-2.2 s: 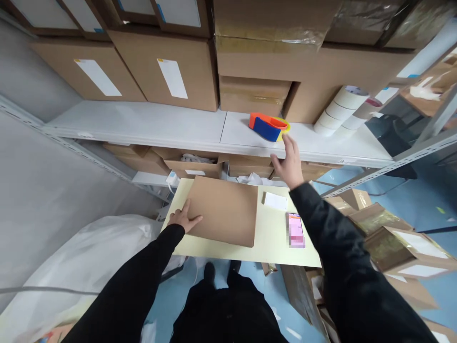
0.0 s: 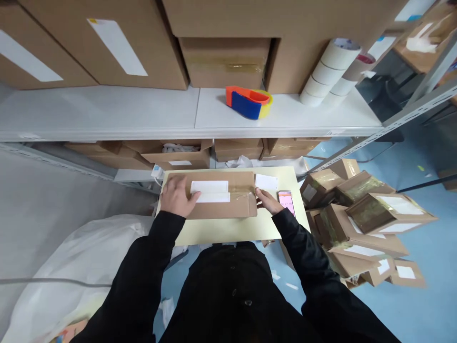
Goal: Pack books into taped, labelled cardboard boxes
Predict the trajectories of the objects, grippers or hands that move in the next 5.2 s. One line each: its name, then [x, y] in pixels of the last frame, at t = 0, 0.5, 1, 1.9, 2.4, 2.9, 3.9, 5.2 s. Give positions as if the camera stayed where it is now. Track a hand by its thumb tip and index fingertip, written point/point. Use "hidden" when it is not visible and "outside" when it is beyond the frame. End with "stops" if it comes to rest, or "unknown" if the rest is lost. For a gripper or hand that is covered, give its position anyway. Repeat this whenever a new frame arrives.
white adhesive label: [266, 181] [266, 181] [266, 183] [263, 178] [251, 170] [264, 159] [217, 183] [180, 189]
left hand: [198, 192]/[186, 177] [272, 180]/[274, 177] [268, 174]/[268, 170] [277, 172]/[277, 171] [272, 165]/[269, 168] [274, 147]/[274, 149] [150, 249]/[162, 236] [146, 248]/[153, 243]
right hand: [255, 188]/[248, 192] [267, 189]/[264, 181] [270, 190]/[266, 191] [276, 174]/[274, 175] [275, 177]/[273, 173] [280, 170]/[280, 158] [197, 239]/[176, 245] [163, 246]/[145, 236]

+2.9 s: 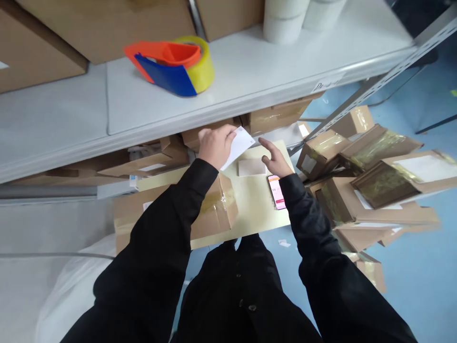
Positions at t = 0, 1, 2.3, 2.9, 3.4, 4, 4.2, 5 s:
white adhesive label: [236, 146] [110, 255] [60, 273] [63, 287] [46, 300] [91, 278] [110, 251] [159, 225]
label backing paper: hidden hidden hidden hidden hidden outside [51, 290] hidden
left hand: [234, 134]/[237, 134] outside outside outside outside outside [30, 299]/[36, 301] unknown
right hand: [257, 158]/[255, 140] outside outside outside outside outside/[76, 340] [80, 320]/[111, 297] [132, 258]/[153, 246]

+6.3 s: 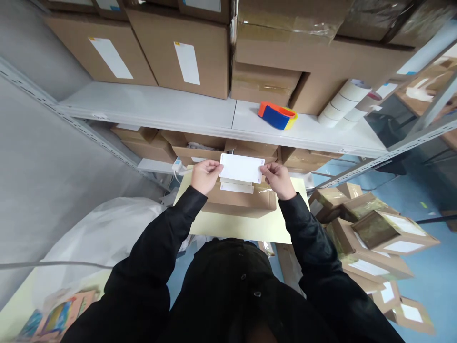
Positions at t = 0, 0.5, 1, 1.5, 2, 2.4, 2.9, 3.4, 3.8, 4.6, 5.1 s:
taped cardboard box: [238, 197] [238, 197] [238, 197] [233, 188] [231, 196] [248, 203] [418, 291] [263, 324] stops
white adhesive label: [242, 169] [237, 181] [238, 183] [237, 181] [235, 189] [262, 198] [454, 290] hidden hidden hidden hidden
left hand: [223, 167]/[220, 167] [223, 179]/[220, 180] [232, 185]/[235, 175] [200, 179]/[190, 172] [199, 185]/[197, 182] [218, 178]/[215, 175] [389, 251]/[365, 238] [396, 281]/[380, 259] [294, 221]/[282, 213] [138, 279]/[139, 271] outside
right hand: [260, 166]/[262, 173] [252, 180]/[254, 185] [242, 183]/[245, 170] [269, 185]/[281, 182] [267, 200]/[272, 199] [313, 230]/[309, 225] outside outside [348, 232]/[343, 227] [185, 257]/[182, 254] [127, 303]/[122, 306]

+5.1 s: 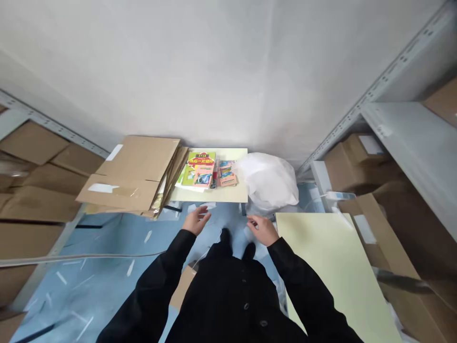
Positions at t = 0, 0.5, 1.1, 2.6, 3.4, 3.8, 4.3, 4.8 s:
green picture book: [198, 168] [198, 168] [196, 169] [191, 169] [239, 203] [302, 284] outside outside
small pink book: [204, 175] [204, 175] [209, 180] [229, 175] stops
left hand: [211, 215]/[209, 210] [188, 196]/[187, 193] [186, 186]/[183, 178] [174, 179]/[177, 175] [214, 199]/[219, 194] [273, 256]/[271, 249] [318, 297]/[314, 286] [338, 293]/[333, 284]
right hand: [249, 226]/[245, 221] [219, 208]/[218, 202] [213, 183]/[215, 185] [201, 164]/[211, 160] [265, 203]/[269, 202] [357, 331]/[348, 316] outside outside

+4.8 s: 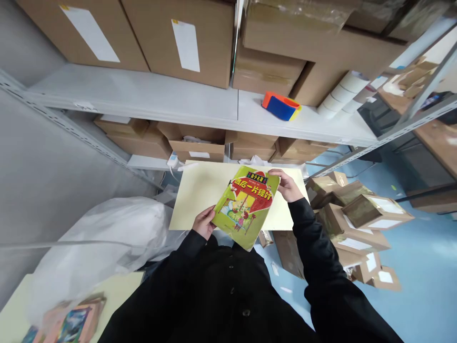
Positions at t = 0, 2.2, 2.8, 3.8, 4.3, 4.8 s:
green picture book: [246, 207] [272, 182] [262, 183] [254, 181] [219, 181] [198, 175]
left hand: [217, 210]/[216, 205] [229, 204]/[236, 199] [229, 203]/[226, 197] [233, 193]/[228, 186] [202, 191]/[203, 186] [181, 185]/[183, 180]
right hand: [271, 185]/[271, 175] [288, 156]/[282, 156] [300, 159]/[291, 157] [269, 192]/[267, 177] [230, 185]/[228, 180] unknown

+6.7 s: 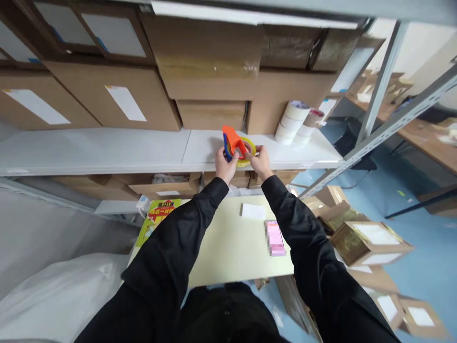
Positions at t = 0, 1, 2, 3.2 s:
orange and blue tape dispenser: [238, 147] [251, 238] stops
left hand: [238, 153]/[229, 146] [250, 251]/[244, 236] [187, 262]/[183, 258] unknown
right hand: [245, 153]/[253, 150] [256, 249]/[263, 240] [214, 275]/[210, 264] outside

